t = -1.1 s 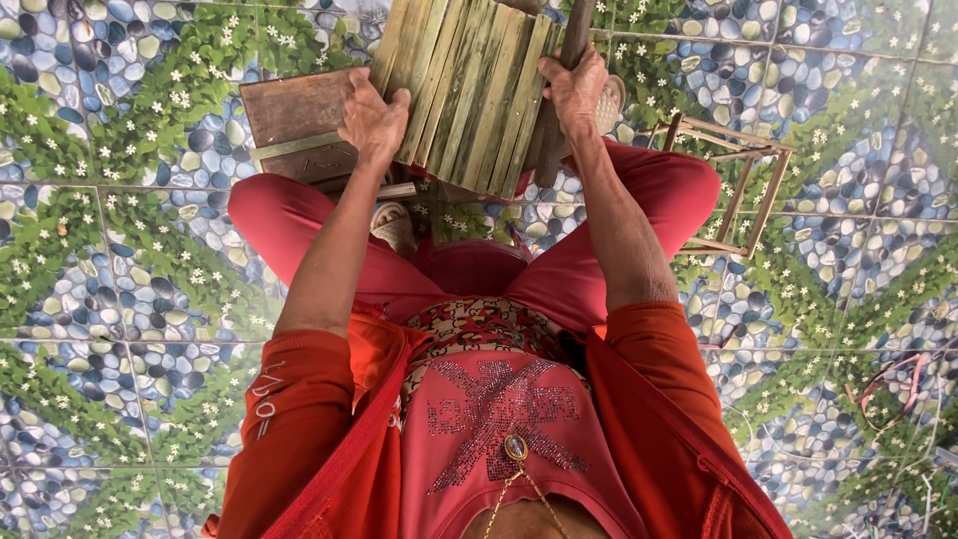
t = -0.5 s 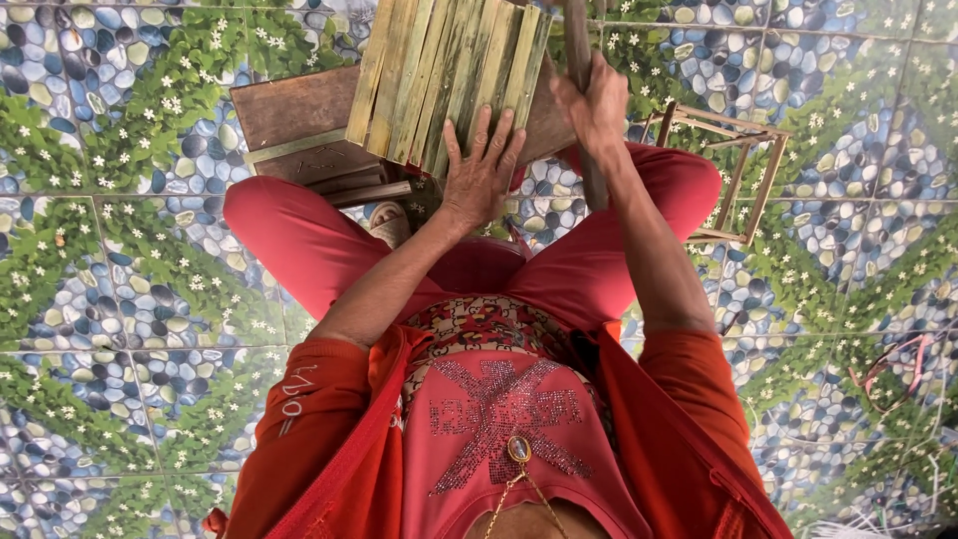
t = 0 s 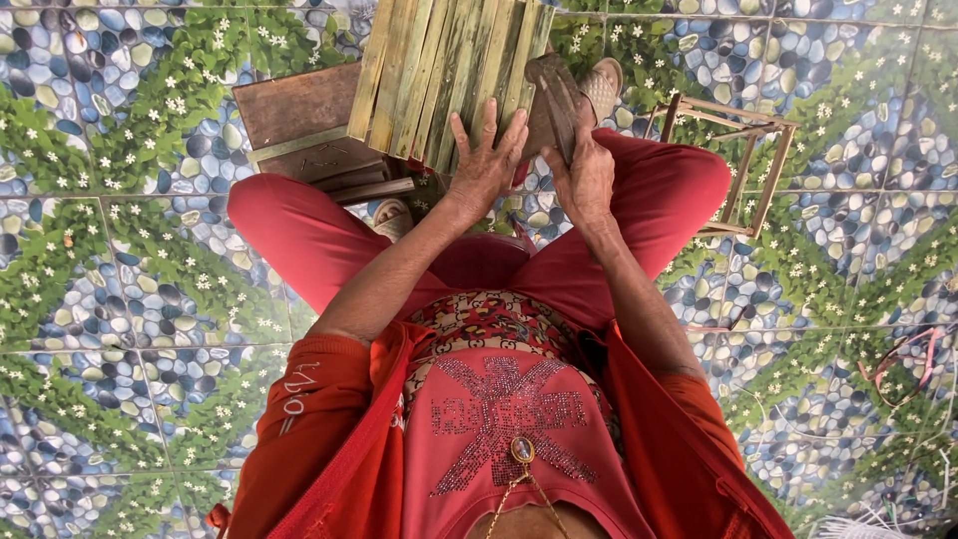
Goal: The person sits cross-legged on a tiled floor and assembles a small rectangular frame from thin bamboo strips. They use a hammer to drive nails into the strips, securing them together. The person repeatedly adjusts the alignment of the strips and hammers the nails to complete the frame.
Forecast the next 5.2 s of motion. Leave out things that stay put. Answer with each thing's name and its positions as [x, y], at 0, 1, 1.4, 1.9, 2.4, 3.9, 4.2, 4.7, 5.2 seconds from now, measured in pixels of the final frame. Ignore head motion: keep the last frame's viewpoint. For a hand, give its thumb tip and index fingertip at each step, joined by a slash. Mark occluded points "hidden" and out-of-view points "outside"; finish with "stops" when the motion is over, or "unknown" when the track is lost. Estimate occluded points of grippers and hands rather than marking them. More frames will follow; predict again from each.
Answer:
claw hammer: [569, 135] [560, 134] [564, 135] [568, 126] [561, 76] [553, 75] [551, 74] [567, 148] [550, 133]
left hand: [497, 157]/[527, 126] [494, 162]/[520, 125] [489, 166]/[520, 126] [490, 165]/[528, 129] [477, 174]/[525, 126] [519, 151]/[528, 128] stops
right hand: [547, 149]/[586, 99] [534, 152]/[555, 155] [540, 151]/[561, 138] [544, 143]/[575, 125] [534, 91]/[553, 72] [531, 70]/[544, 67] [530, 69]/[543, 67] [546, 139]/[563, 147] [526, 145]/[548, 147]

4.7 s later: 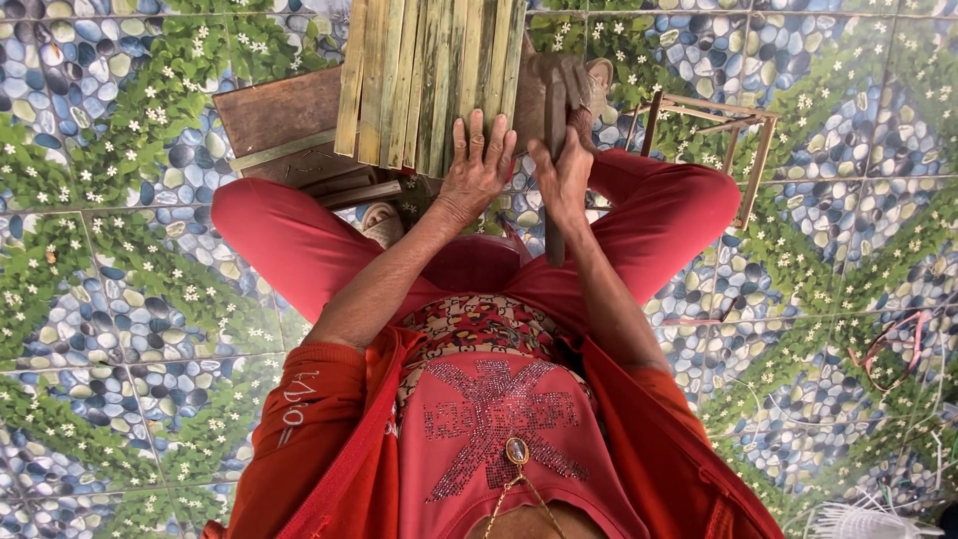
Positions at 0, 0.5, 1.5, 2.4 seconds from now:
claw hammer: [555, 147] [537, 133] [619, 127] [622, 107]
right hand: [534, 138]/[551, 146] [514, 145]/[536, 146] [595, 126]/[595, 102] [595, 117]/[600, 90]

